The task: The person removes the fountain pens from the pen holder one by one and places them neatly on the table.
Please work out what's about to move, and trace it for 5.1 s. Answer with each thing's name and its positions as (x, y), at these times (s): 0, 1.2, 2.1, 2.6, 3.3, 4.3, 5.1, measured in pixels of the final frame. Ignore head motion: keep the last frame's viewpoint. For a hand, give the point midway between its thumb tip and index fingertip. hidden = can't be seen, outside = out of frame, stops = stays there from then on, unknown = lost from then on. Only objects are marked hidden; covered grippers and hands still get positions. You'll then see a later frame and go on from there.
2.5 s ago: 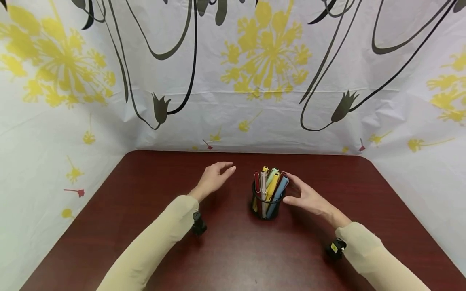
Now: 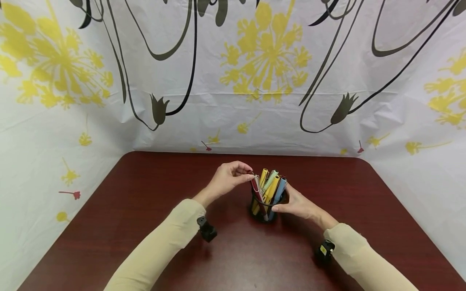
red fountain pen: (257, 191) (223, 162) (217, 166) (218, 168) stops
left hand: (257, 174) (205, 154) (205, 159) (206, 161) (207, 163) stops

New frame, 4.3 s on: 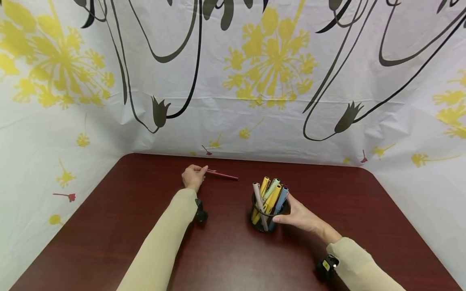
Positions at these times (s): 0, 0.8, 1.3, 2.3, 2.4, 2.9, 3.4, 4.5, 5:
left hand: (209, 169) (209, 170) (209, 170) (209, 171) (209, 171) (209, 172) (209, 172) (207, 169) (245, 172)

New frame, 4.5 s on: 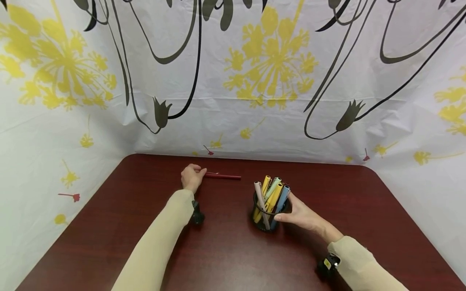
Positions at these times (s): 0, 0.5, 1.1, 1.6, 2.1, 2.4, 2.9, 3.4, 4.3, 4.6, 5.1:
pale pink fountain pen: (262, 205) (262, 205) (262, 205) (263, 205) (263, 203) (259, 190) (231, 166) (221, 177) (223, 182) stops
left hand: (208, 169) (246, 172) (263, 184) (263, 186) (262, 182) (251, 170) (215, 157) (207, 171) (209, 179) stops

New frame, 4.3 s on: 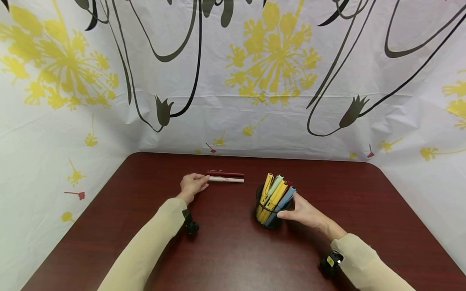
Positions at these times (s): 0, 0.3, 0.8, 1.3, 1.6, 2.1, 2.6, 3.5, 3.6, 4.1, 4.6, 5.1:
left hand: (212, 177) (212, 178) (214, 178) (213, 180) (213, 180) (212, 180) (212, 179) (211, 176) (214, 176) (260, 178) (274, 177) (276, 178)

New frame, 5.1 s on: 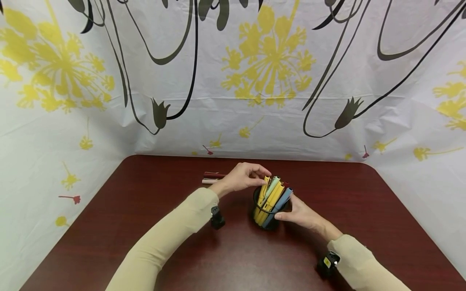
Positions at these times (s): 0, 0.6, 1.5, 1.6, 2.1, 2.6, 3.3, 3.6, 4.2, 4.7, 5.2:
yellow fountain pen: (261, 196) (261, 197) (257, 191) (256, 188) (236, 168) (222, 180) (222, 188) stops
left hand: (273, 180) (271, 181) (261, 171) (257, 168) (224, 154) (208, 170) (208, 181) (209, 184) (209, 187) stops

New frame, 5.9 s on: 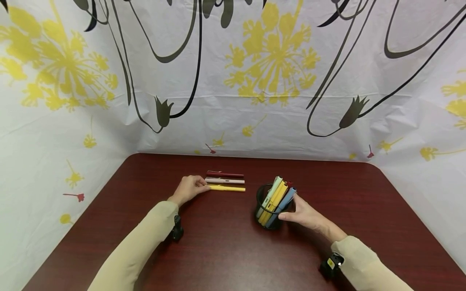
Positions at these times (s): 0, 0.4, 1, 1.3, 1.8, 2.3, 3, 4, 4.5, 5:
yellow fountain pen: (274, 204) (274, 204) (274, 204) (274, 204) (274, 204) (274, 205) (267, 204) (243, 178) (225, 185) (225, 193)
left hand: (213, 188) (212, 187) (249, 180) (270, 186) (288, 188) (291, 189) (277, 186) (227, 164) (210, 176) (210, 186)

